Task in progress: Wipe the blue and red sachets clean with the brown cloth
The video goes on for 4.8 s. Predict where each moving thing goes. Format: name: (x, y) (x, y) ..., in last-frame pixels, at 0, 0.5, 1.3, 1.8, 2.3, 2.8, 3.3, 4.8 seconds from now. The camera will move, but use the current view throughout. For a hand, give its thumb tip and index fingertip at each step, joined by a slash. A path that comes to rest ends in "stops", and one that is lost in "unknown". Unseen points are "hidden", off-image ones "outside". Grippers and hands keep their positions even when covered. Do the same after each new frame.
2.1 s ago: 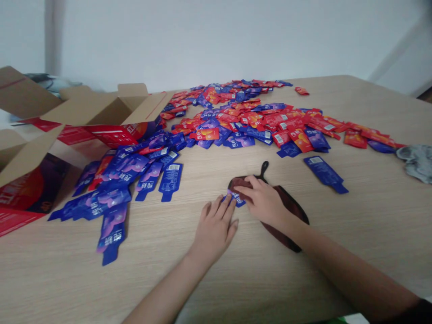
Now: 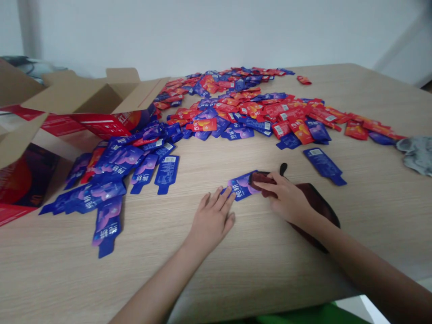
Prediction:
brown cloth: (309, 205) (300, 203) (310, 207) (311, 211) (300, 203) (285, 202) (306, 202) (238, 186)
blue sachet: (243, 186) (245, 186) (252, 179) (252, 197) (239, 197) (236, 201) (244, 196) (158, 172)
left hand: (233, 213)/(236, 195) (232, 214)/(235, 195) (237, 188)/(237, 180) (234, 216)/(239, 203) (223, 219)/(232, 203) (228, 219)/(233, 204) (225, 221)/(233, 204) (194, 189)/(194, 173)
right hand: (271, 192)/(254, 184) (262, 198)/(245, 193) (276, 185)/(264, 172) (272, 195)/(258, 185) (250, 193)/(247, 187) (245, 204)/(229, 194) (264, 191)/(252, 181) (198, 188)/(187, 177)

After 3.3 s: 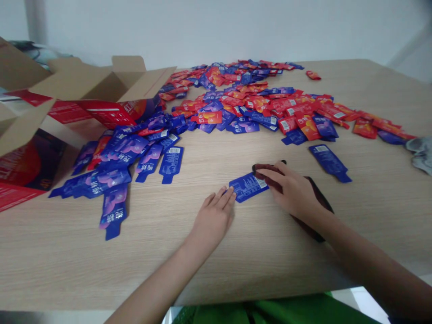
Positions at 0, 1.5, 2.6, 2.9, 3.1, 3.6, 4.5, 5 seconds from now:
brown cloth: (309, 196) (242, 178) (321, 205) (312, 212) (288, 191) (320, 206) (290, 202) (328, 212)
blue sachet: (248, 186) (163, 160) stops
blue sachet: (244, 127) (244, 127) (254, 168) (251, 190) (240, 190) (251, 191) (245, 188) (250, 186)
left hand: (227, 211)/(235, 195) (197, 180)/(198, 165) (252, 191)/(253, 173) (243, 214)/(248, 194) (244, 215)/(244, 197) (243, 219)/(243, 193) (237, 215)/(234, 199) (232, 215)/(236, 195)
right hand: (267, 184)/(256, 174) (202, 178)/(191, 168) (287, 179)/(275, 166) (277, 181)/(264, 169) (245, 187)/(233, 178) (274, 185)/(263, 180) (240, 194)/(230, 185) (276, 185)/(269, 180)

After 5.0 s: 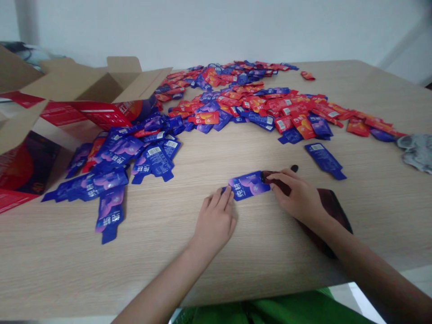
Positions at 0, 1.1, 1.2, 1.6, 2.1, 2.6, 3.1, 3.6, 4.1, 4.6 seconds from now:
brown cloth: (324, 209) (321, 199) (321, 198) (321, 200) (314, 201) (303, 191) (288, 191) (304, 190) (314, 186) (298, 183)
blue sachet: (248, 185) (250, 182) (250, 183) (249, 180) (246, 179) (240, 181) (240, 180) (240, 180) (242, 175) (239, 178)
left hand: (230, 215)/(235, 194) (233, 199)/(237, 194) (234, 186)/(234, 189) (243, 188)/(237, 174) (232, 203)/(237, 189) (230, 207)/(234, 191) stops
right hand: (274, 184)/(267, 179) (270, 178)/(261, 170) (270, 179)/(263, 169) (268, 184)/(264, 172) (265, 177)/(261, 165) (257, 178)/(247, 172) (239, 188)/(233, 187) (257, 175)/(251, 172) (265, 168)/(261, 165) (252, 176)/(244, 167)

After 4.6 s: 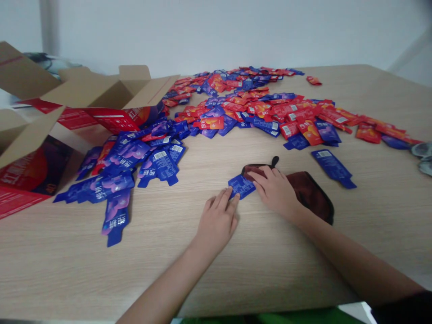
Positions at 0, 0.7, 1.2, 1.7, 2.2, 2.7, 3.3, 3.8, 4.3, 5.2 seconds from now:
brown cloth: (305, 192) (302, 193) (271, 184) (241, 164) (321, 182) (333, 186) (322, 201) (327, 216) (302, 211) (324, 214)
blue sachet: (244, 184) (242, 182) (223, 173) (153, 162) (162, 172) stops
blue sachet: hidden hidden hidden hidden (263, 127) (256, 132) (253, 203) (251, 204) (242, 207) (248, 205)
left hand: (233, 214)/(239, 196) (234, 214)/(238, 194) (228, 207)/(224, 189) (187, 173)/(179, 164) (262, 128)/(264, 121) (252, 133)/(255, 129) (241, 225)/(243, 205) (243, 231)/(240, 206) (239, 237)/(236, 211) (238, 237)/(234, 213)
right hand: (256, 183)/(249, 173) (253, 180)/(247, 175) (225, 179)/(219, 174) (202, 162)/(196, 159) (273, 177)/(262, 172) (282, 179)/(271, 172) (274, 191)/(265, 180) (274, 200)/(267, 196) (242, 202)/(239, 199) (268, 203)/(262, 201)

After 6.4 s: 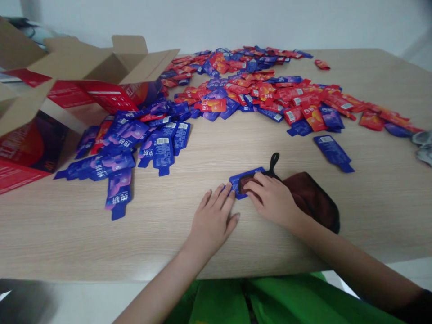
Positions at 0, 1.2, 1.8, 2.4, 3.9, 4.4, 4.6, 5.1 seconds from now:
brown cloth: (305, 197) (313, 190) (301, 191) (300, 196) (317, 206) (312, 200) (318, 196) (303, 197)
blue sachet: (247, 182) (241, 188) (237, 189) (234, 191) (239, 186) (237, 182) stops
left hand: (237, 216)/(236, 193) (222, 179)/(221, 182) (221, 214)/(225, 193) (227, 220)/(228, 200) (227, 219)/(226, 199) (228, 218)/(227, 198) (228, 217)/(227, 197) (229, 211)/(226, 198)
right hand: (250, 192)/(247, 192) (259, 175)/(255, 173) (248, 183)/(243, 182) (246, 187)/(241, 186) (265, 193)/(258, 194) (255, 187)/(249, 187) (265, 179)/(258, 179) (257, 170)/(248, 167)

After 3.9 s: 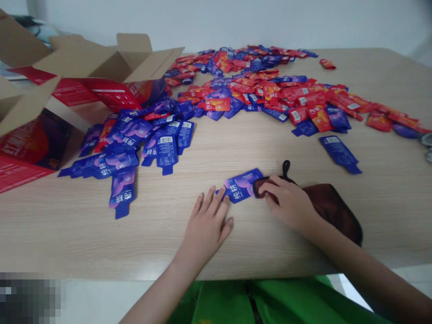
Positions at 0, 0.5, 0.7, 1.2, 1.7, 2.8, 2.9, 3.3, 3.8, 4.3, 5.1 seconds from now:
brown cloth: (324, 207) (319, 201) (325, 197) (309, 198) (308, 193) (327, 181) (334, 182) (336, 184) (341, 197) (307, 181) (319, 181)
blue sachet: (243, 185) (242, 181) (240, 180) (243, 181) (234, 178) (178, 152) stops
blue sachet: (276, 114) (276, 114) (276, 114) (276, 114) (276, 114) (276, 114) (275, 111) (269, 131) (256, 170) (245, 175) (248, 173)
red sachet: hidden hidden hidden hidden hidden (278, 102) (279, 101) (269, 115) stops
left hand: (231, 219)/(230, 199) (232, 218)/(231, 197) (232, 217)/(231, 197) (233, 211)/(230, 198) (252, 188)/(249, 169) (267, 124)/(272, 118) (276, 118)/(280, 112) (277, 141)/(275, 130) (244, 186)/(249, 171) (239, 197)/(238, 179) (240, 202)/(241, 185)
right hand: (270, 193)/(262, 195) (260, 187)/(253, 187) (270, 179)/(262, 179) (261, 169)/(253, 166) (254, 168)/(247, 164) (280, 155)/(270, 150) (286, 155)/(276, 149) (287, 155)/(278, 151) (300, 164)/(288, 156) (251, 172)/(247, 169) (263, 166)/(261, 168)

